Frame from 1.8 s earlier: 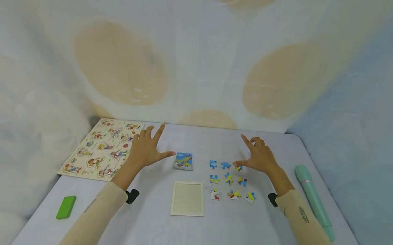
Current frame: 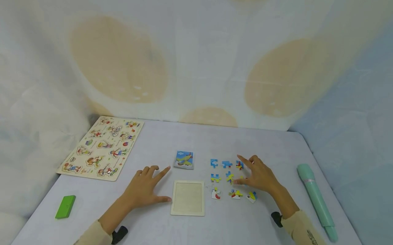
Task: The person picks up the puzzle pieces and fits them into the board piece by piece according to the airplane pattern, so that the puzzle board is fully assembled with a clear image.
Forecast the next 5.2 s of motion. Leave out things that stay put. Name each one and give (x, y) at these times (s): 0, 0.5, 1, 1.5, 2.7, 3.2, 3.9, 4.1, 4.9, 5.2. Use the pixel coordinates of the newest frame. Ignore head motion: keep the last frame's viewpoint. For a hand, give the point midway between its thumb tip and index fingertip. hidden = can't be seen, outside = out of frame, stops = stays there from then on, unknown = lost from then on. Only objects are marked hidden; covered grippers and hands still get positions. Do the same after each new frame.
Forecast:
blue sky corner puzzle piece: (214, 163) (214, 163) (214, 163) (214, 163) (214, 163) (214, 163) (214, 163) (215, 164) (207, 172) (200, 178)
left hand: (172, 183) (175, 192) (176, 197) stops
right hand: (237, 169) (234, 173) (228, 172) (221, 166) (215, 163) (215, 164) (215, 164) (215, 165) (208, 175) (201, 179)

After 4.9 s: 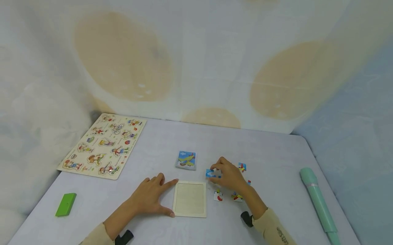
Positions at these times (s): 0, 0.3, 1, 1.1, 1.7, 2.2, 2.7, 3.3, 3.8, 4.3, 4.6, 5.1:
blue sky corner puzzle piece: (209, 174) (202, 179) (192, 186) (191, 187) (183, 190) stops
right hand: (211, 176) (203, 181) (193, 188) (191, 189) (184, 191) (183, 190) (182, 190) (183, 199) (183, 199) (190, 195) (197, 191) (217, 177)

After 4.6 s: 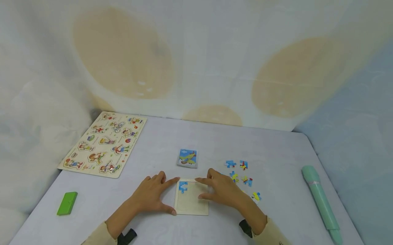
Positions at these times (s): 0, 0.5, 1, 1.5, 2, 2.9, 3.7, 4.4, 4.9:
blue edge puzzle piece with red tab: (231, 163) (231, 163) (231, 163) (231, 163) (231, 164) (232, 163) (234, 164) (232, 166) (226, 172)
right hand: (198, 189) (219, 175) (234, 165) (234, 163) (233, 165) (234, 166) (236, 167) (234, 169) (227, 173)

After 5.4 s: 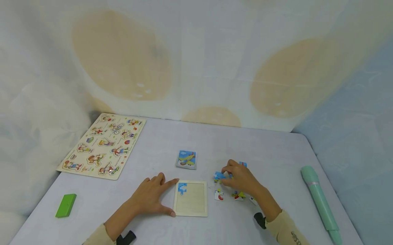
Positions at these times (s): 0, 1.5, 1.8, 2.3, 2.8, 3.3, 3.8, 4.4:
blue edge puzzle piece with red tab: (220, 176) (197, 187) (194, 187) stops
right hand: (222, 178) (200, 188) (197, 189) (196, 188) (194, 188) (193, 188) (196, 191) (217, 185)

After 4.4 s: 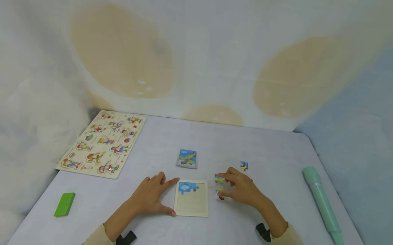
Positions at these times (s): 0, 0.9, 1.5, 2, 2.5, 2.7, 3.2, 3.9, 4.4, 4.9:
corner puzzle piece with red airplane tail: (244, 165) (244, 165) (244, 165) (245, 165) (245, 165) (245, 165) (246, 166) (238, 168) (219, 180) (210, 187)
right hand: (218, 185) (248, 173) (246, 165) (245, 166) (245, 166) (245, 166) (246, 168) (238, 170) (219, 182) (209, 190)

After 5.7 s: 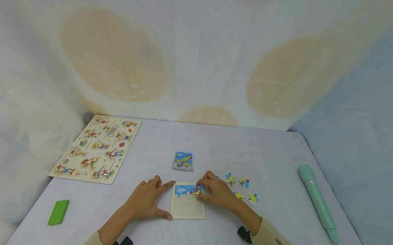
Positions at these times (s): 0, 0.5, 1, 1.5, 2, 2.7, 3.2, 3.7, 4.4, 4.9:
right hand: (197, 191) (197, 192) (196, 193) (198, 201) (198, 201) (197, 202) (196, 200) (204, 190) (214, 181) (217, 179)

